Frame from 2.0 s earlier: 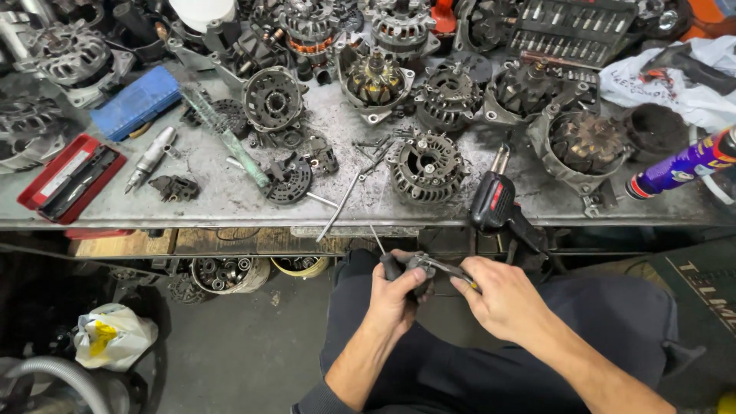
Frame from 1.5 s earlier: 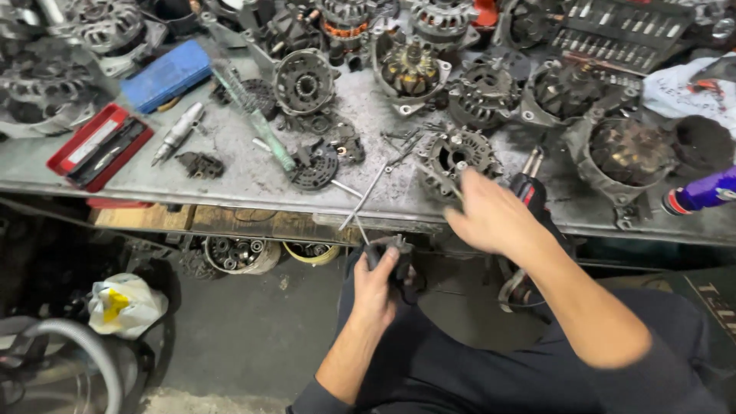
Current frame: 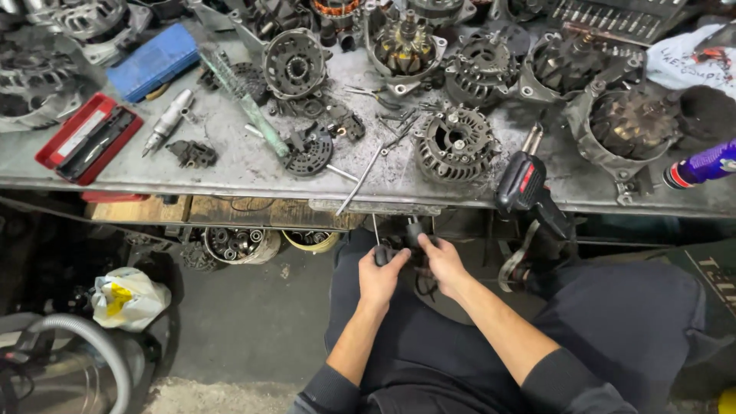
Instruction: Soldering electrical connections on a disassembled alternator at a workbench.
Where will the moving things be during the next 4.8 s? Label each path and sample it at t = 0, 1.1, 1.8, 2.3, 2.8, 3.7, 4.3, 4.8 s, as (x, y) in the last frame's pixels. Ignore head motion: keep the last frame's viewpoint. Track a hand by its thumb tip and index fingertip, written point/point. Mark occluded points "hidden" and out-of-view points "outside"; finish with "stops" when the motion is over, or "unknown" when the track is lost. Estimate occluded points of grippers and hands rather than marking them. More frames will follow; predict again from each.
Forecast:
black soldering gun with red label: (523, 184) (523, 184) (534, 187) (634, 239) (608, 239) (587, 239) (585, 232) (579, 233)
black-handled screwdriver: (379, 250) (379, 256) (404, 231) (409, 166) (417, 139) (425, 156) stops
left hand: (408, 250)/(397, 258) (406, 262)/(393, 270) (431, 242)/(423, 243) (435, 177)/(416, 178) (445, 181)/(413, 138) (455, 190)/(415, 160) (454, 189)/(420, 163) (455, 186)/(421, 165)
right hand: (423, 238)/(422, 243) (418, 233)/(430, 239) (539, 219)/(549, 198) (551, 273)/(551, 243) (540, 291)/(537, 268) (536, 287)/(531, 265) (537, 284)/(531, 262) (530, 284)/(532, 262)

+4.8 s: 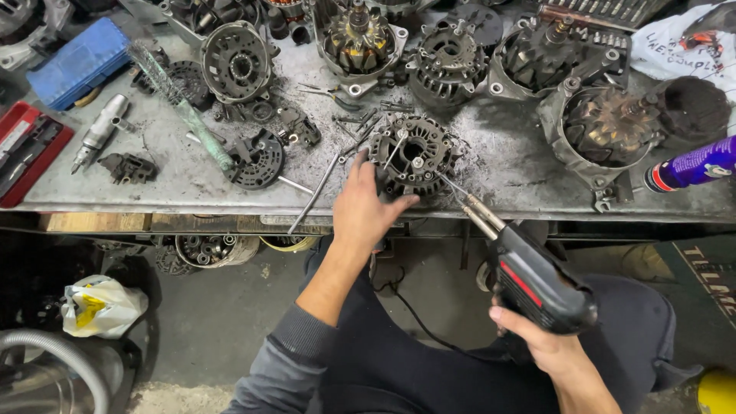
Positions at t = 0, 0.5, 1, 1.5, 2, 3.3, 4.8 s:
black soldering gun with red label: (538, 283) (535, 288) (537, 289) (541, 289) (545, 287) (542, 283) (558, 278)
black-handled screwdriver: (384, 168) (407, 203) (420, 199) (412, 204) (408, 201) (418, 210) (426, 191)
left hand: (416, 201)/(379, 177) (405, 225)/(394, 193) (414, 224)/(405, 189) (413, 214)/(413, 192) (408, 209)/(410, 207) (432, 221)/(425, 228) (412, 208)/(407, 209)
right hand: (496, 314)/(499, 288) (494, 318)/(503, 284) (498, 319)/(505, 288) (499, 320)/(506, 289) (501, 318)/(505, 286) (487, 306)/(498, 316) (496, 303)/(508, 309)

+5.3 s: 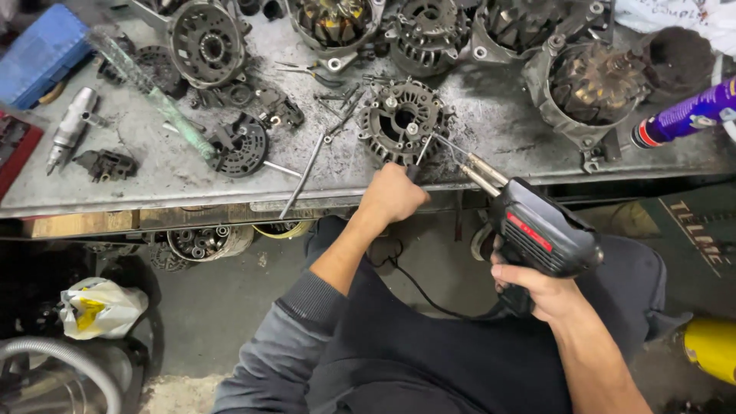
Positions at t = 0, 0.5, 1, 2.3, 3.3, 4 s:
black soldering gun with red label: (543, 232) (543, 222) (544, 222) (542, 223) (532, 228) (525, 235)
black-handled screwdriver: (415, 166) (419, 163) (417, 154) (396, 148) (398, 148) (400, 170)
left hand: (417, 191)/(412, 192) (440, 195)/(423, 192) (411, 176)/(406, 164) (381, 165)/(364, 110) (375, 162)/(375, 135) (407, 175)/(397, 171)
right hand: (491, 267)/(498, 260) (495, 264)/(496, 238) (496, 263)/(497, 236) (497, 269)/(494, 239) (486, 269)/(489, 243) (473, 271)/(482, 253)

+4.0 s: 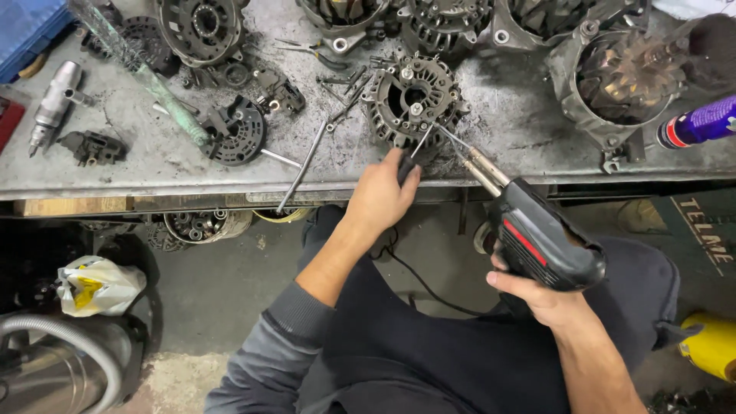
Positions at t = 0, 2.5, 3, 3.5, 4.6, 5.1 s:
black soldering gun with red label: (543, 238) hidden hidden (588, 209) (585, 202) (590, 194)
black-handled screwdriver: (409, 162) hidden hidden hidden (448, 132) (474, 147)

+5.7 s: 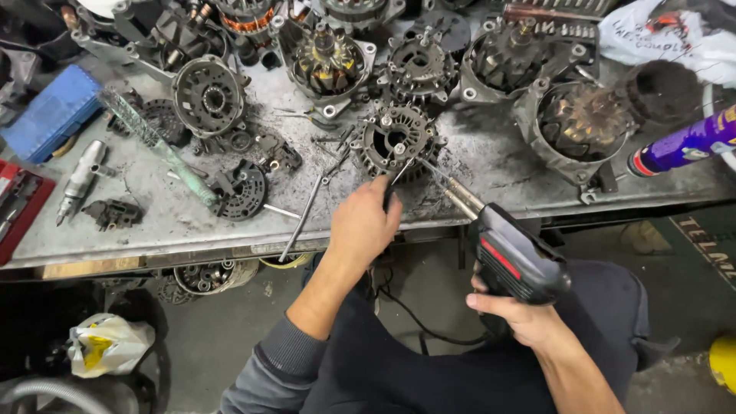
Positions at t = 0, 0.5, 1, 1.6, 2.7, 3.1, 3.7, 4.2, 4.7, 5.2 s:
black soldering gun with red label: (515, 256) (525, 249) (525, 247) (527, 247) (525, 243) (525, 241) (530, 246) stops
black-handled screwdriver: (391, 186) (395, 177) (400, 173) hidden hidden hidden (405, 161) (398, 178) (399, 190) (398, 188)
left hand: (395, 199)/(385, 178) (388, 201)/(389, 171) (382, 197)/(390, 168) (401, 157)/(405, 167) (411, 158)/(409, 163) (409, 142)/(401, 152) (385, 176)/(380, 169) (391, 201)/(386, 173) (401, 204)/(380, 174) (393, 210)/(369, 156)
right hand: (473, 303)/(477, 267) (484, 299)/(480, 268) (484, 299)/(479, 265) (482, 298)/(480, 262) (487, 296)/(482, 263) stops

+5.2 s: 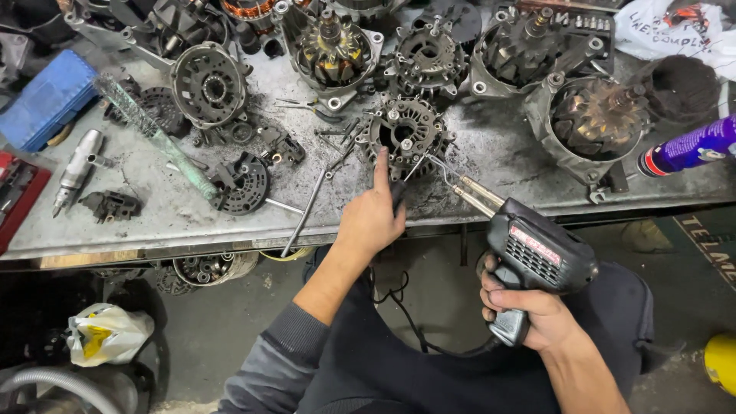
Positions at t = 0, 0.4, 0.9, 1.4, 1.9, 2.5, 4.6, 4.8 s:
black-handled screwdriver: (403, 184) (394, 179) (393, 169) (393, 167) (378, 196) (383, 168) hidden hidden
left hand: (397, 207)/(373, 150) (376, 198)/(365, 130) (368, 173)/(371, 117) (369, 158)/(382, 124) (382, 206)/(364, 184) (380, 182)/(370, 167) unknown

